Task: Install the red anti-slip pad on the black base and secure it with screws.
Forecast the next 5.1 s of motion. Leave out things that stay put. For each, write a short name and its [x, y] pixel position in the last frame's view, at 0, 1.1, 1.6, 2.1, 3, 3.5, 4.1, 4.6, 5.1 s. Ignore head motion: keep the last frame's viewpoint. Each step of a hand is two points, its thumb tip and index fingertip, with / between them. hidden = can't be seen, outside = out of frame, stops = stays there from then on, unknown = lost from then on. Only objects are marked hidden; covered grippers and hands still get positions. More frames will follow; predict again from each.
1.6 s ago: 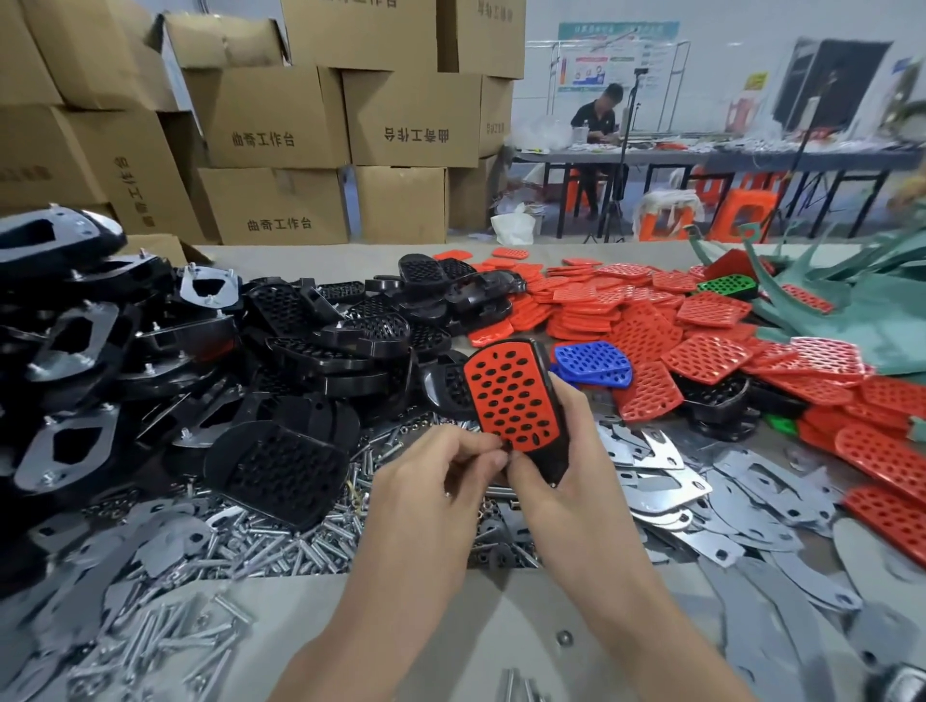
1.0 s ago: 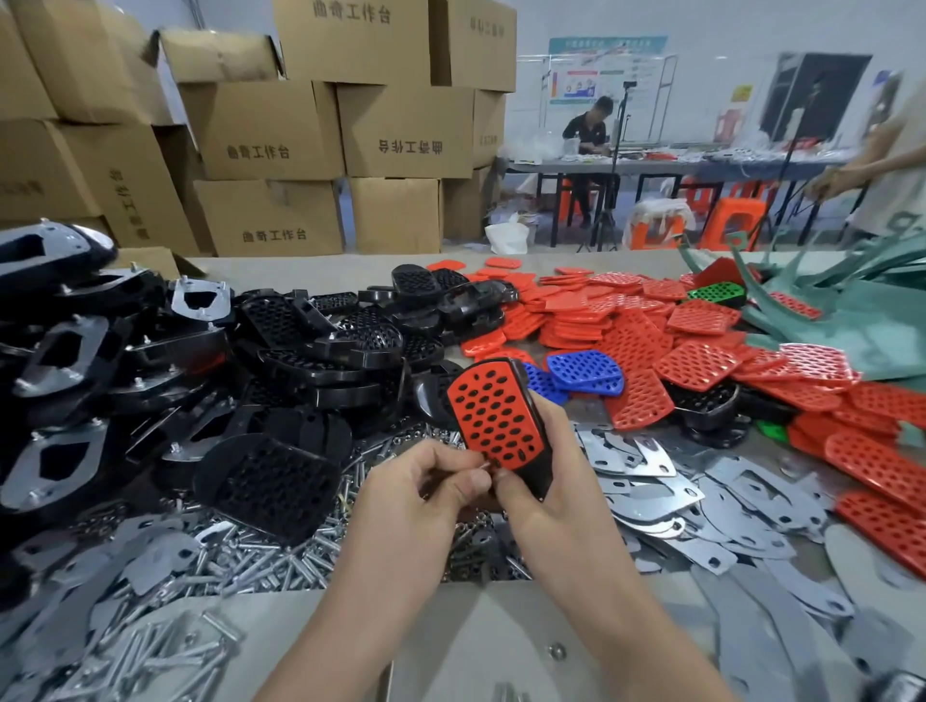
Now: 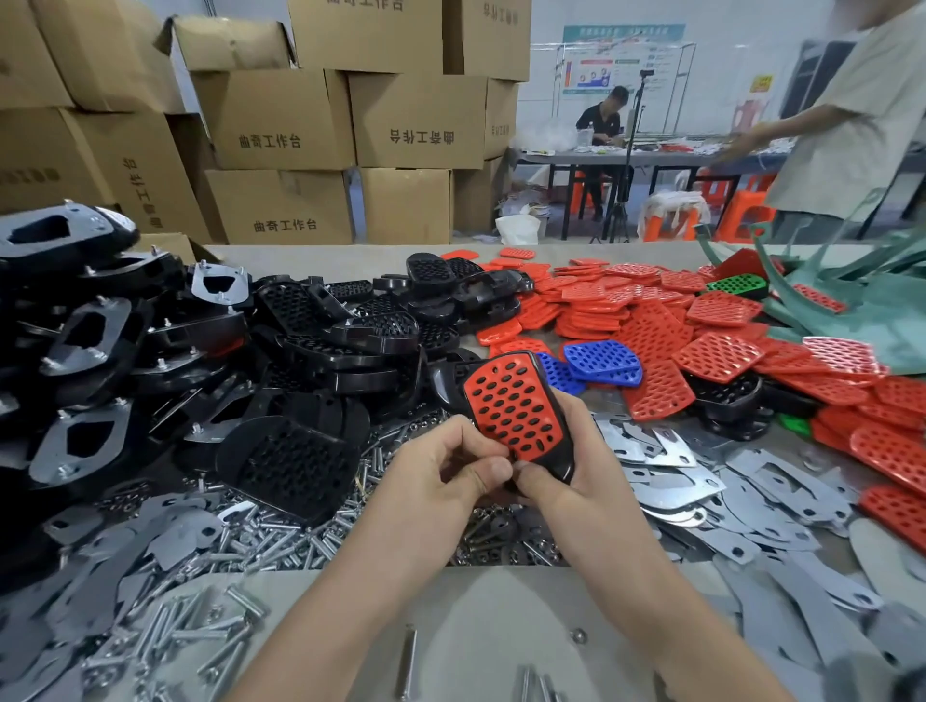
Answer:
black base with red perforated pad: [518, 414] [519, 405] [517, 407] [520, 399] [499, 415] [554, 392] [551, 399] [510, 412] [493, 423]
left hand: [500, 469]/[502, 474] [497, 457]/[493, 464] [498, 445]/[489, 456] [502, 440]/[486, 399] [480, 452]/[496, 432] [494, 500]/[477, 489] [494, 478]/[488, 466] [494, 440]/[510, 426] [496, 447]/[507, 435]
right hand: [524, 470]/[507, 404] [522, 457]/[513, 385] [508, 453]/[512, 382] [512, 449]/[516, 388] [492, 472]/[490, 408] [547, 423]/[569, 367] [541, 425]/[566, 381] [503, 457]/[519, 399] [489, 466]/[496, 414]

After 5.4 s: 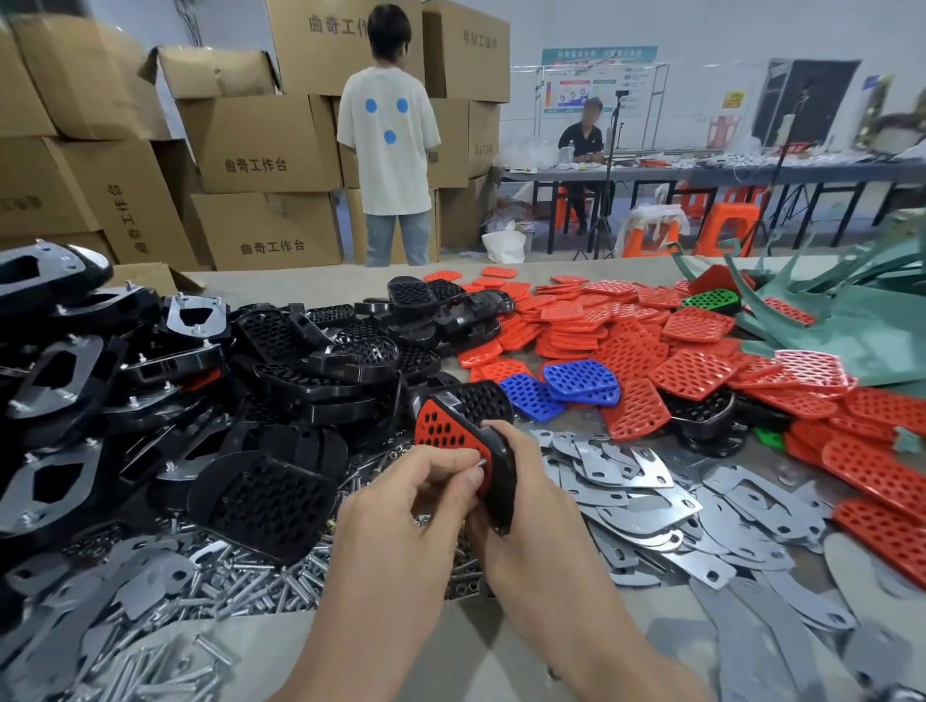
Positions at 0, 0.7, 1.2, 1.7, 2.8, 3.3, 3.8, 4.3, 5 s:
black base with red perforated pad: [467, 453] [458, 455] [494, 436] [518, 432] [482, 454] [486, 468] [486, 469] [487, 478] [484, 463]
silver screw: [479, 463] [477, 470] [526, 441] hidden [503, 466] [521, 464] [522, 465] [520, 471] [517, 464]
silver screw: hidden hidden hidden hidden [419, 435] [422, 453] [423, 456] hidden hidden
left hand: [474, 475]/[483, 451] [481, 477]/[474, 473] [418, 432]/[419, 456] [446, 478]/[445, 460] [418, 438]/[427, 440] [436, 463]/[441, 418] [433, 461]/[444, 422] [427, 464]/[440, 433] [415, 462]/[432, 436]
right hand: [466, 501]/[467, 428] [476, 513]/[444, 419] [486, 476]/[496, 404] [538, 426]/[537, 394] [470, 482]/[468, 431] [484, 488]/[483, 440] [483, 490]/[484, 442] [484, 495]/[483, 444] [554, 405]/[476, 432]

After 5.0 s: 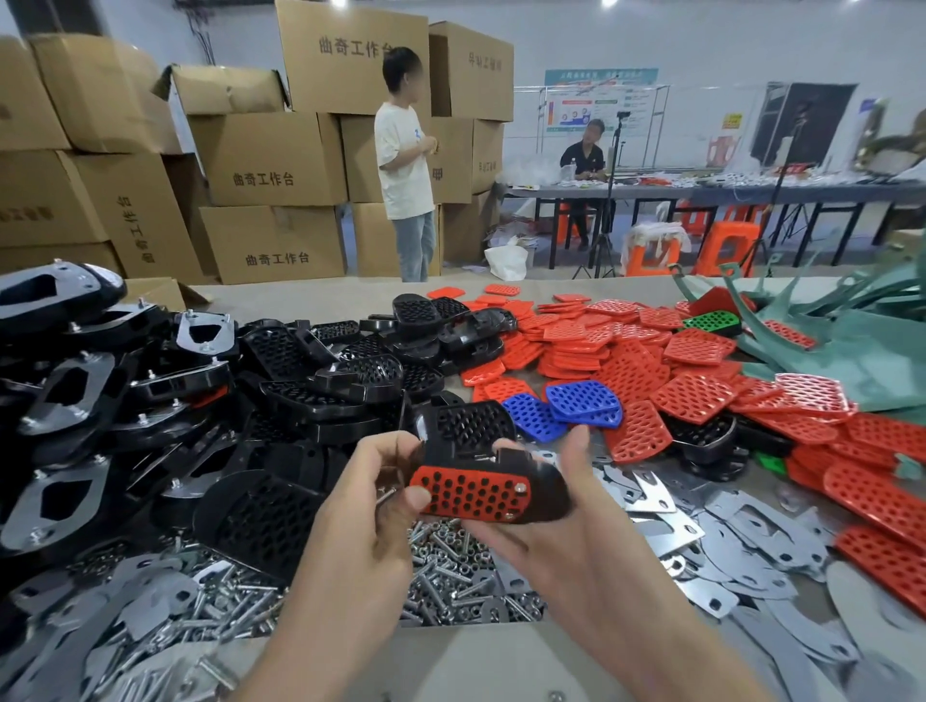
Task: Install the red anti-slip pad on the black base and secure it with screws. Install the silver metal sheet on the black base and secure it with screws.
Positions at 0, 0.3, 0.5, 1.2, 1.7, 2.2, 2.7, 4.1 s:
black base with red perforated pad: [488, 486] [501, 523] [493, 524] [486, 523] [556, 477] [555, 476] [536, 482] [660, 443]
left hand: [419, 484]/[437, 459] [392, 498]/[451, 462] [419, 472]/[455, 455] [433, 458]/[432, 423] [465, 503]/[468, 478] [472, 484]/[462, 479] [480, 506]/[478, 508] [569, 503]/[547, 473]
right hand: [557, 431]/[479, 454] [520, 495]/[463, 503] [495, 536]/[469, 467] [470, 538]/[443, 475] [540, 471]/[517, 441] [539, 474]/[521, 443] [518, 494]/[505, 449] [658, 433]/[687, 442]

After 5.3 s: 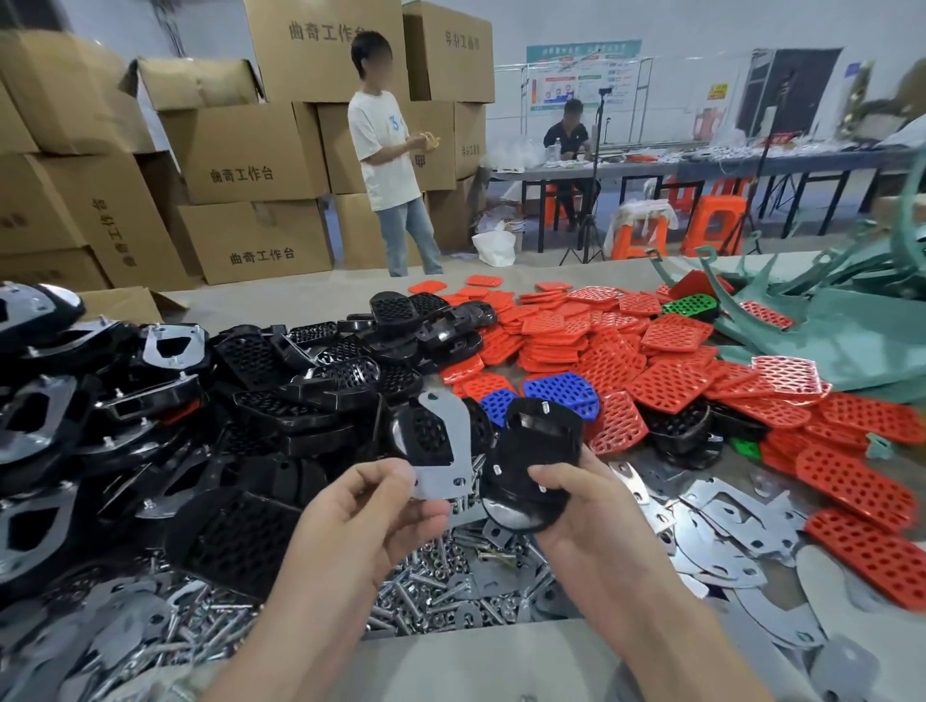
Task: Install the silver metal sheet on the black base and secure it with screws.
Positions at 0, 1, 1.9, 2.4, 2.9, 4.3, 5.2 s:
black base with red perforated pad: [531, 463] [477, 502] [477, 505] [485, 494] [487, 491] [463, 510] [496, 482]
curved silver metal sheet: [453, 441] [485, 486] [491, 485] [498, 479] [502, 479] [474, 503] [509, 482]
left hand: [406, 470]/[414, 472] [442, 505]/[467, 495] [435, 504]/[449, 486] [437, 502]/[447, 479] [443, 501]/[449, 470] [448, 452]/[472, 457] [445, 496]/[449, 483]
right hand: [518, 478]/[507, 420] [479, 469]/[455, 446] [481, 473]/[458, 455] [484, 463]/[466, 439] [492, 469]/[469, 446] [461, 498]/[441, 462] [510, 445]/[487, 433]

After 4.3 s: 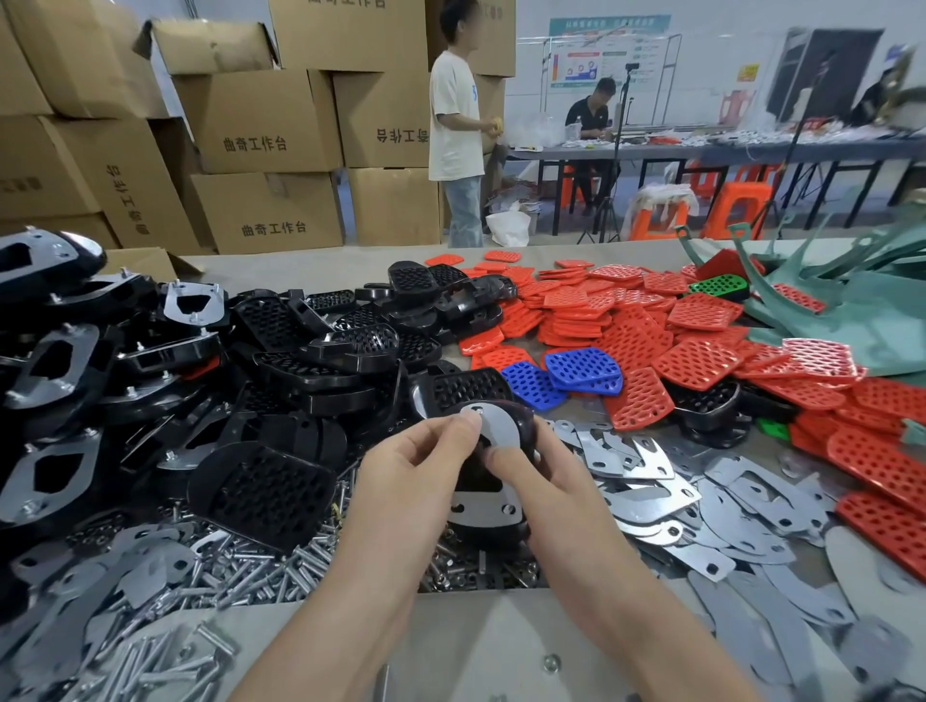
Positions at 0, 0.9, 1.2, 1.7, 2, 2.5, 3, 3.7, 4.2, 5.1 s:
black base with red perforated pad: [489, 472] [520, 448] [518, 453] [518, 451] [522, 458] [511, 460] [492, 454] [491, 445] [480, 450] [689, 396]
curved silver metal sheet: [501, 466] [536, 447] [528, 450] [528, 448] [532, 452] [523, 455] [507, 453] [509, 454] [496, 454] [701, 404]
left hand: [476, 413]/[501, 419] [471, 458]/[477, 445] [467, 465]/[477, 466] [473, 460]/[481, 465] [472, 462]/[484, 467] [451, 466]/[472, 461] [435, 455]/[435, 423] [425, 448]/[453, 426] [416, 462]/[451, 434] [530, 458]/[531, 422]
right hand: [487, 460]/[467, 425] [537, 412]/[513, 399] [520, 422]/[507, 402] [520, 416]/[511, 402] [522, 420]/[509, 399] [499, 437]/[498, 411] [481, 457]/[481, 410] [473, 474]/[471, 424] [467, 474]/[474, 416] [675, 395]/[692, 363]

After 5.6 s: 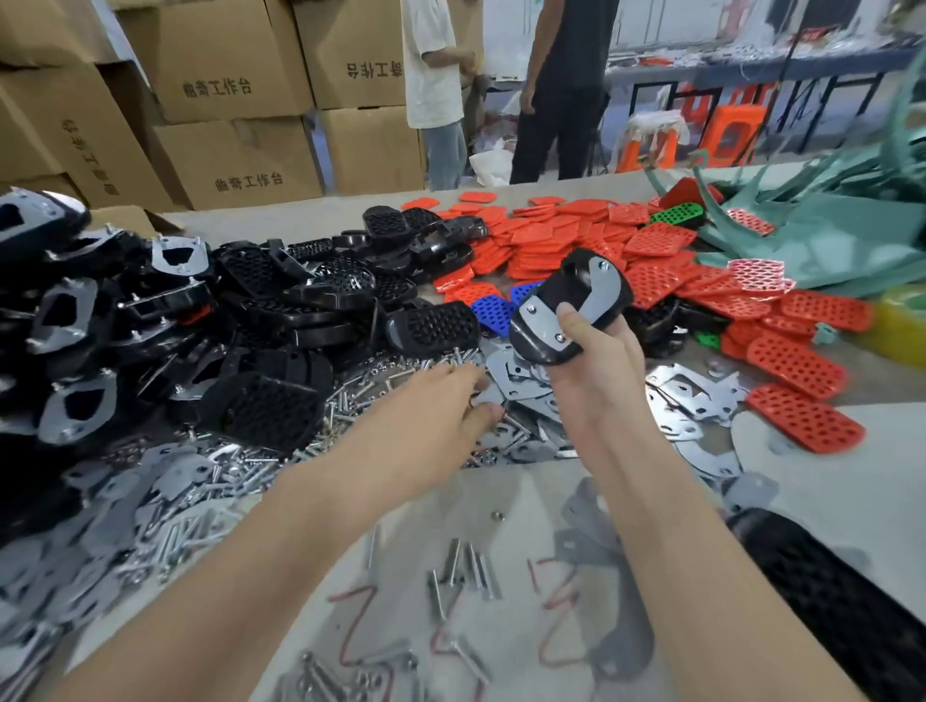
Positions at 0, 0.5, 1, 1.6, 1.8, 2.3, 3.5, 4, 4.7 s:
black base with red perforated pad: [570, 307] [647, 253] [655, 245] [637, 237] [643, 233] [661, 235] [476, 349] [430, 381] [425, 390]
curved silver metal sheet: [577, 314] [659, 261] [668, 252] [649, 246] [656, 242] [674, 244] [489, 343] [447, 376] [440, 387]
second curved silver metal sheet: hidden hidden [558, 485] [558, 465] [559, 459] [559, 444] [369, 330] [386, 366] [395, 381]
left hand: [501, 400]/[490, 379] [605, 551]/[640, 488] [552, 530]/[543, 504] [577, 536]/[580, 506] [591, 482]/[584, 448] [559, 452]/[557, 441] [379, 346]/[392, 333] [385, 352]/[397, 333] [407, 364]/[401, 319]
right hand: [549, 315]/[558, 288] [631, 258]/[620, 233] [640, 252]/[633, 230] [617, 243]/[612, 216] [628, 239]/[620, 210] [644, 237]/[636, 210] [467, 356]/[465, 311] [429, 380]/[410, 340] [418, 382]/[404, 347]

